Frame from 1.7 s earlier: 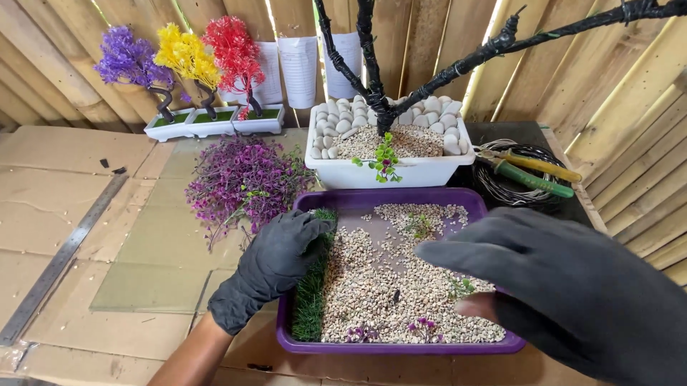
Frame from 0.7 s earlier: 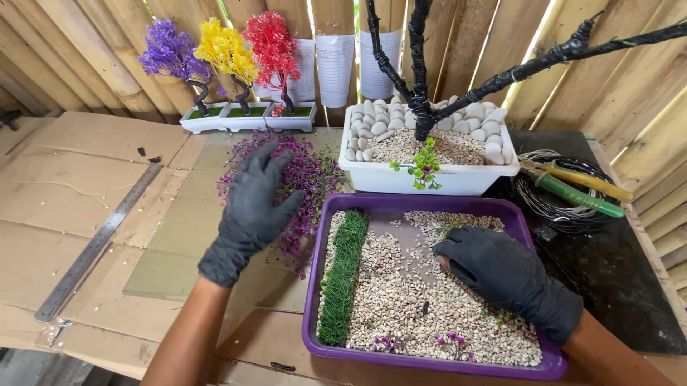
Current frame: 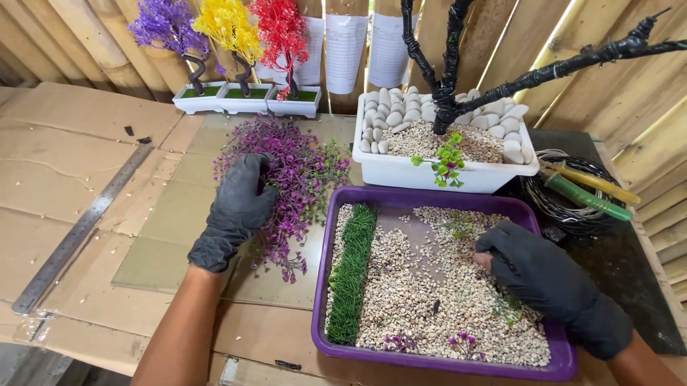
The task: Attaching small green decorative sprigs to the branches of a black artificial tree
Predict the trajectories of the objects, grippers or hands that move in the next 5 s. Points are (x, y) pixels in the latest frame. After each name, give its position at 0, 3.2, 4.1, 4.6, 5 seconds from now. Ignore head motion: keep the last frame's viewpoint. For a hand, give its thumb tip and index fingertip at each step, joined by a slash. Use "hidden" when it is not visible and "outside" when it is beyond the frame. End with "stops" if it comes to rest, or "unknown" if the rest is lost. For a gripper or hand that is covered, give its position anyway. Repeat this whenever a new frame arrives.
bunch of purple artificial foliage: (283, 182) (419, 269) (430, 259) (453, 269) (439, 268)
thin green plastic sprig: hidden (433, 206) (433, 206) (433, 206) (496, 222)
right hand: (477, 259)/(479, 255) (483, 208)/(460, 187) (494, 207)/(473, 187) (508, 226)/(491, 211) (510, 247)/(506, 240)

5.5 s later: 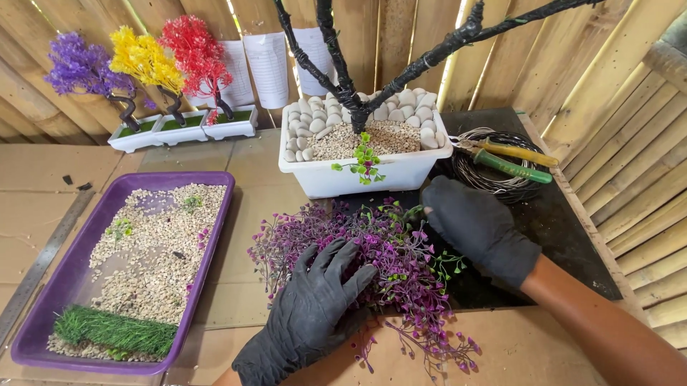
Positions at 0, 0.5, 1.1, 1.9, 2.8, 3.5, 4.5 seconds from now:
bunch of purple artificial foliage: (367, 259) (359, 260) (357, 261) (359, 261) (351, 266) (346, 270) (346, 270)
thin green plastic sprig: (410, 212) (437, 201) stops
green leafy plastic sprig: (447, 264) (447, 264) (462, 212) (454, 218) hidden hidden hidden
sprig with magenta buds: hidden hidden hidden (416, 260) (427, 215) (393, 246) (392, 252)
left hand: (368, 322)/(373, 264) (367, 313)/(371, 265) (357, 311)/(364, 263) (341, 304)/(343, 260) (339, 305)/(330, 254) (395, 258)/(401, 243) (369, 230)/(370, 225)
right hand: (429, 208)/(431, 207) (462, 209)/(475, 196) (482, 224)/(489, 221) (437, 258)/(438, 259) (460, 207)/(452, 219) (409, 235)/(406, 227) (414, 260)/(418, 252)

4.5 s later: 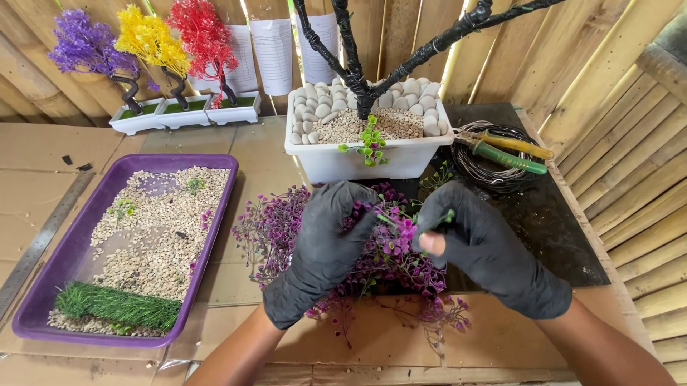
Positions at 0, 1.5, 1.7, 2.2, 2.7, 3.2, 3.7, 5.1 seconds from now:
bunch of purple artificial foliage: (349, 252) (349, 252) (347, 241) (335, 239) (332, 241) stops
bunch of green plastic sprigs: (393, 228) (393, 228) (388, 207) (438, 188) (435, 198) stops
left hand: (375, 210)/(376, 205) (321, 220)/(314, 192) (385, 268)/(387, 221) (343, 287)/(355, 254) (336, 297)/(343, 258) (369, 276)/(368, 224) (371, 271)/(372, 222) (348, 279)/(369, 237)
right hand: (419, 238)/(424, 229) (437, 205)/(439, 178) (403, 218)/(400, 207) (484, 172)/(484, 163) (474, 198)/(474, 171) (412, 189)/(406, 192) (389, 248)/(378, 234) (428, 227)/(431, 215)

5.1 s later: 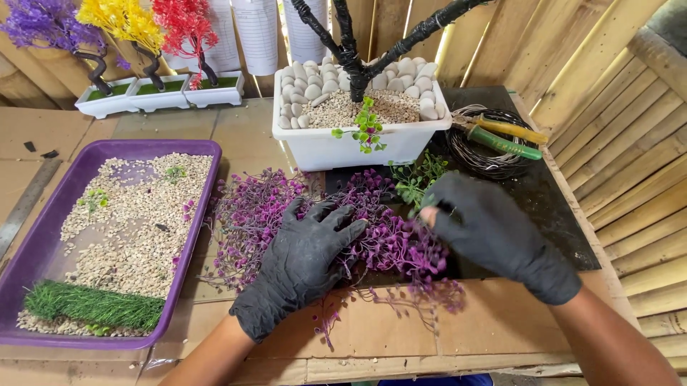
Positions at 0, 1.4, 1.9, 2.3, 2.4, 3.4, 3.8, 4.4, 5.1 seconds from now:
bunch of purple artificial foliage: (322, 227) (344, 231) (312, 231) (291, 230) (285, 226) (330, 234) stops
bunch of green plastic sprigs: (421, 178) (421, 178) (421, 178) (430, 189) (430, 188) (433, 201) stops
small green decorative sprig: hidden hidden hidden hidden hidden (456, 177) (432, 147) (409, 45) (381, 56)
left hand: (344, 269)/(365, 225) (364, 227)/(341, 231) (410, 298)/(426, 237) (379, 254)/(376, 227) (373, 242)/(366, 219) (399, 257)/(408, 224) (419, 161)/(417, 126) (391, 46)/(397, 29) (372, 35)/(377, 24)
right hand: (427, 215)/(430, 202) (461, 185)/(479, 163) (430, 276)/(425, 260) (435, 223)/(434, 206) (429, 222)/(434, 207) (466, 179)/(465, 178) (454, 143)/(454, 140) (429, 45)/(427, 42) (399, 67)/(399, 70)

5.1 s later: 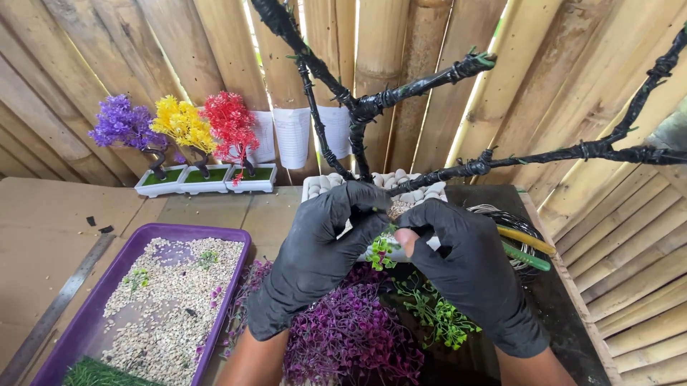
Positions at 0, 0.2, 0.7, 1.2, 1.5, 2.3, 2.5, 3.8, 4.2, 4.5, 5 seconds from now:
small green decorative sprig: (390, 225) (386, 210) (367, 204) hidden hidden hidden hidden hidden hidden hidden hidden
left hand: (382, 215)/(386, 206) (381, 210)/(381, 203) (361, 214)/(366, 208) (359, 214)/(359, 211) (359, 217)/(356, 213) (360, 213)/(355, 211) (361, 214)/(356, 210) (371, 209)/(372, 201) (366, 211)/(367, 204) (362, 213)/(361, 208) (366, 213)/(365, 210)
right hand: (405, 231)/(405, 230) (401, 223)/(402, 225) (424, 217)/(438, 221) (399, 201)/(418, 191) (387, 197)/(400, 172) (382, 194)/(395, 172) (387, 199)/(399, 179) (382, 213)/(391, 207) (384, 211)/(393, 205) (383, 209)/(394, 204) (374, 202)/(389, 194)

